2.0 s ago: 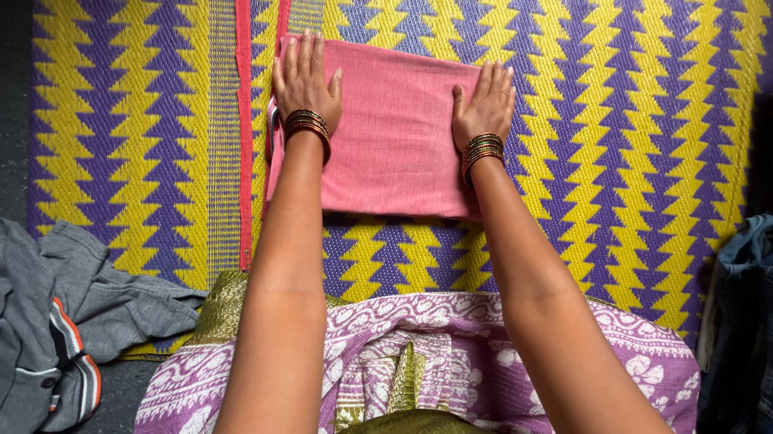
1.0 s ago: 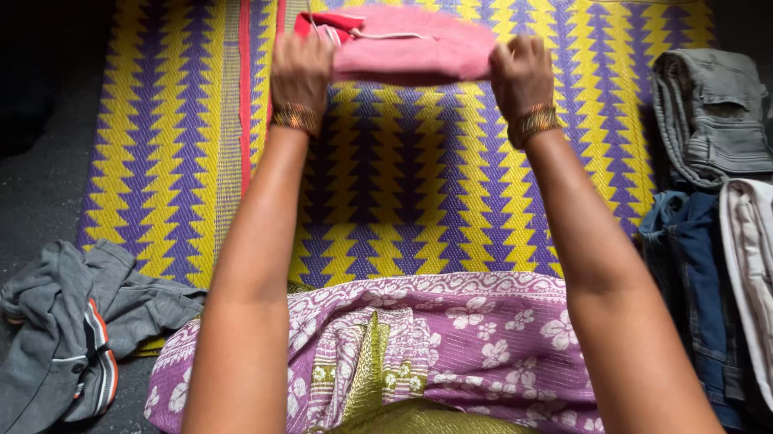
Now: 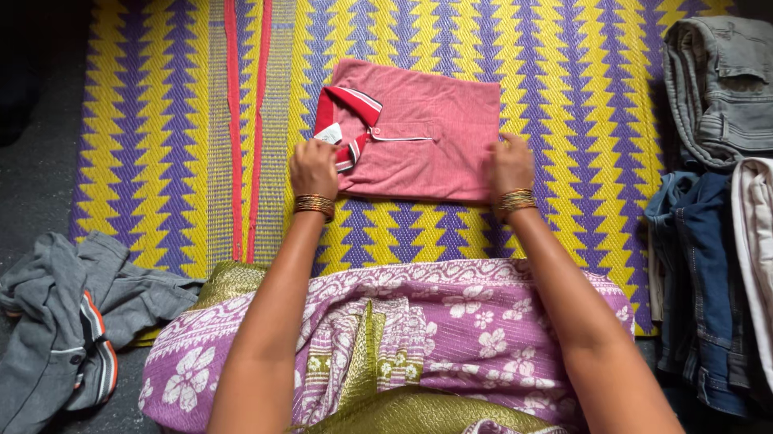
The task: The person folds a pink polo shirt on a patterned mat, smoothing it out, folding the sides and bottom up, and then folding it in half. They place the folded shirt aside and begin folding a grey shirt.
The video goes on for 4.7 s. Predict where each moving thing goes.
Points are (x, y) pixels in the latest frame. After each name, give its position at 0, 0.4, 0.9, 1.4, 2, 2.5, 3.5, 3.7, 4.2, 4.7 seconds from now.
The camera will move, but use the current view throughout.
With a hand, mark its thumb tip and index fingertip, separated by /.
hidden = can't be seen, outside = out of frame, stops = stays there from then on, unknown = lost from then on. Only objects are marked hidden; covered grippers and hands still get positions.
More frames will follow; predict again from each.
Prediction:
pink polo shirt: (413, 133) (412, 130) (412, 130) (401, 150) (397, 141) stops
left hand: (336, 159)/(334, 151) (352, 166)/(375, 144) (378, 186)/(368, 148) (360, 127)/(373, 111) (386, 149)/(357, 122) (385, 144)/(362, 120) (368, 120)/(346, 95) (369, 143)/(345, 113) (369, 187)/(346, 156) (414, 192)/(395, 160)
right hand: (489, 163)/(489, 152) (427, 163)/(441, 133) (464, 159)/(486, 135) (424, 219)/(429, 216) (403, 156)/(413, 123) (414, 118)/(425, 91) (423, 100)/(444, 73) (433, 119)/(455, 93) (447, 159)/(468, 133) (419, 173)/(438, 141)

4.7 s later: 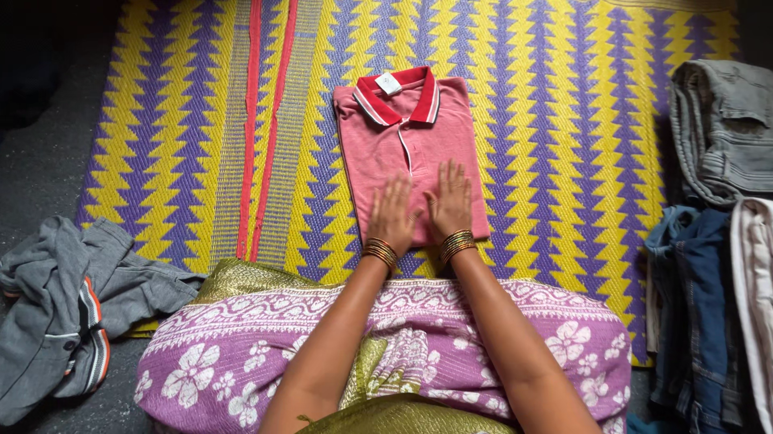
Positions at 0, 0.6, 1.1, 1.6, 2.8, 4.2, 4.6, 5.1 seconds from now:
pink polo shirt: (409, 160) (409, 160) (409, 160) (408, 160) (411, 200) stops
left hand: (420, 207)/(404, 175) (416, 214)/(410, 181) (415, 245)/(407, 201) (383, 229)/(401, 210) (400, 171)/(380, 139) (360, 134)/(352, 138) (354, 143)/(343, 135) (413, 158)/(405, 134)
right hand: (426, 190)/(446, 161) (430, 192)/(454, 165) (428, 222)/(450, 183) (448, 226)/(444, 209) (413, 169)/(433, 138) (415, 146)/(429, 120) stops

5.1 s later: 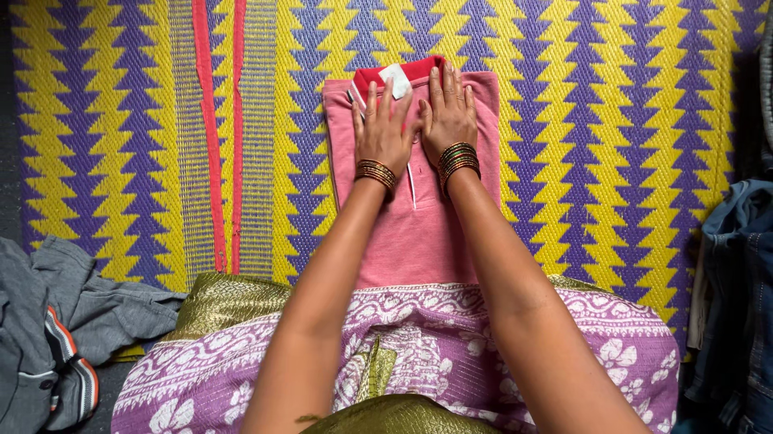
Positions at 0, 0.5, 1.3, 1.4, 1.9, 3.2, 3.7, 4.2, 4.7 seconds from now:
left hand: (416, 119)/(405, 87) (419, 121)/(410, 91) (415, 122)/(406, 91) (414, 122)/(404, 91) (406, 117)/(389, 85) (396, 125)/(394, 125) (389, 115)/(380, 81) (397, 122)/(371, 88) (391, 140)/(361, 108)
right hand: (422, 100)/(437, 65) (461, 104)/(478, 74) (463, 93)/(479, 65) (469, 93)/(486, 65) (428, 110)/(427, 83) (430, 107)/(427, 82) (425, 107)/(427, 77) (426, 113)/(448, 79) (444, 126)/(478, 97)

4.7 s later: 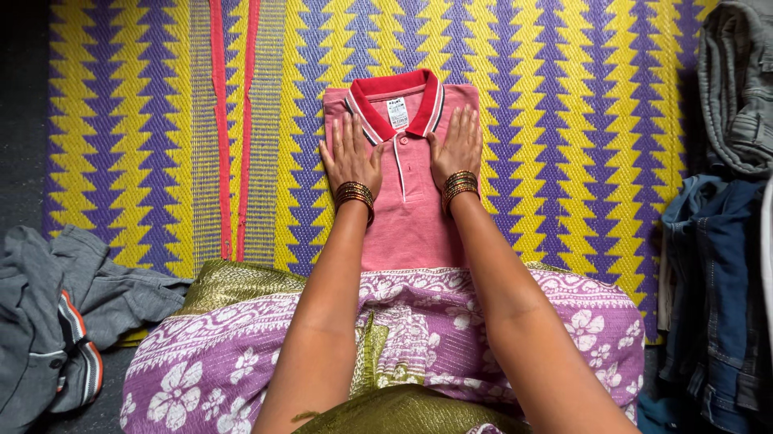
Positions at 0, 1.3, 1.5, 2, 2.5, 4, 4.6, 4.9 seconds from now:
pink polo shirt: (407, 178) (407, 178) (407, 178) (407, 178) (407, 178) (402, 154) (401, 148) (403, 144)
left hand: (381, 144)/(353, 115) (373, 196)/(353, 165) (372, 202)/(352, 170) (374, 218)/(350, 184) (379, 234)/(348, 193) (371, 219)/(353, 211) (369, 212)/(351, 206) (370, 210)/(349, 209)
right hand: (430, 132)/(460, 107) (440, 179)/(465, 150) (439, 182)/(463, 154) (438, 190)/(461, 161) (430, 203)/(456, 170) (455, 192)/(472, 181) (455, 187)/(475, 179) (459, 177)/(481, 173)

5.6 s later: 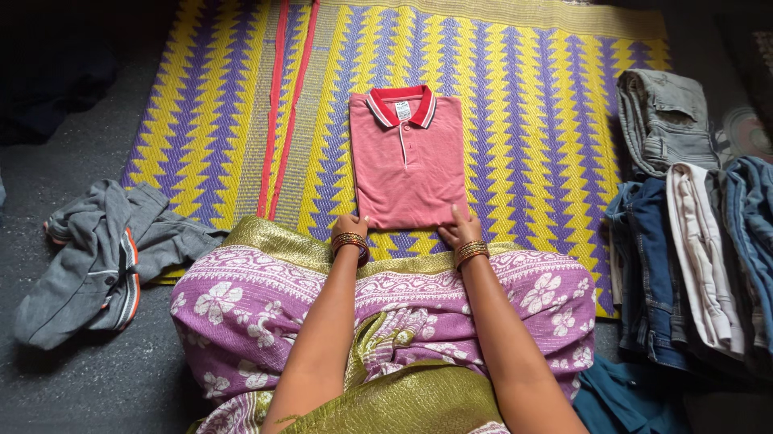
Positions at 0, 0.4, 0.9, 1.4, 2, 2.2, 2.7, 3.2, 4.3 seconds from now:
pink polo shirt: (407, 160) (404, 161) (405, 160) (406, 161) (414, 163) (418, 165) (462, 174) (480, 180) (474, 177)
left hand: (369, 219)/(360, 225) (370, 223)/(361, 228) (371, 223)/(362, 229) (383, 228)/(373, 236) (414, 238)/(408, 244) (412, 238)/(408, 243) (391, 214)/(388, 216) (413, 168)/(391, 160) (416, 166)/(399, 154)
right hand: (455, 206)/(458, 213) (438, 213)/(437, 215) (429, 211)/(432, 216) (422, 213)/(430, 214) (438, 205)/(443, 207) (451, 205)/(461, 201) (509, 189)/(530, 184) (526, 197)/(544, 198) (512, 191)/(537, 191)

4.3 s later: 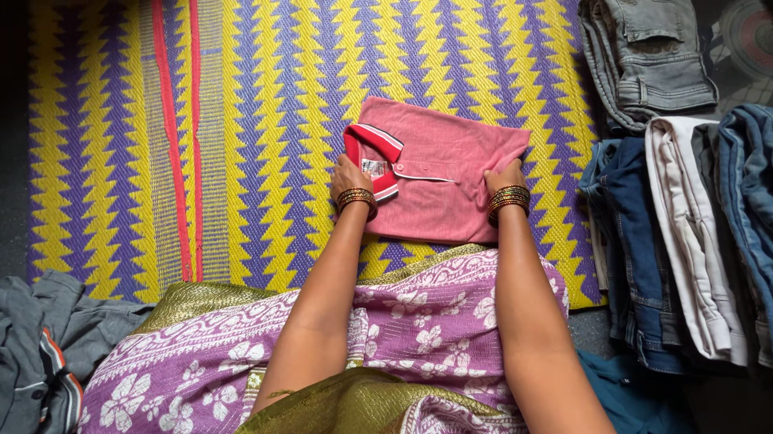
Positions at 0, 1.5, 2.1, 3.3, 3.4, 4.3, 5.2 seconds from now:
pink polo shirt: (434, 172) (429, 176) (420, 194) outside outside outside outside
left hand: (367, 173)/(345, 163) (362, 168)/(353, 161) (332, 165)/(329, 156) (764, 418)/outside outside outside outside
right hand: (485, 172)/(514, 164) (495, 171)/(512, 167) (518, 165)/(518, 156) outside unknown

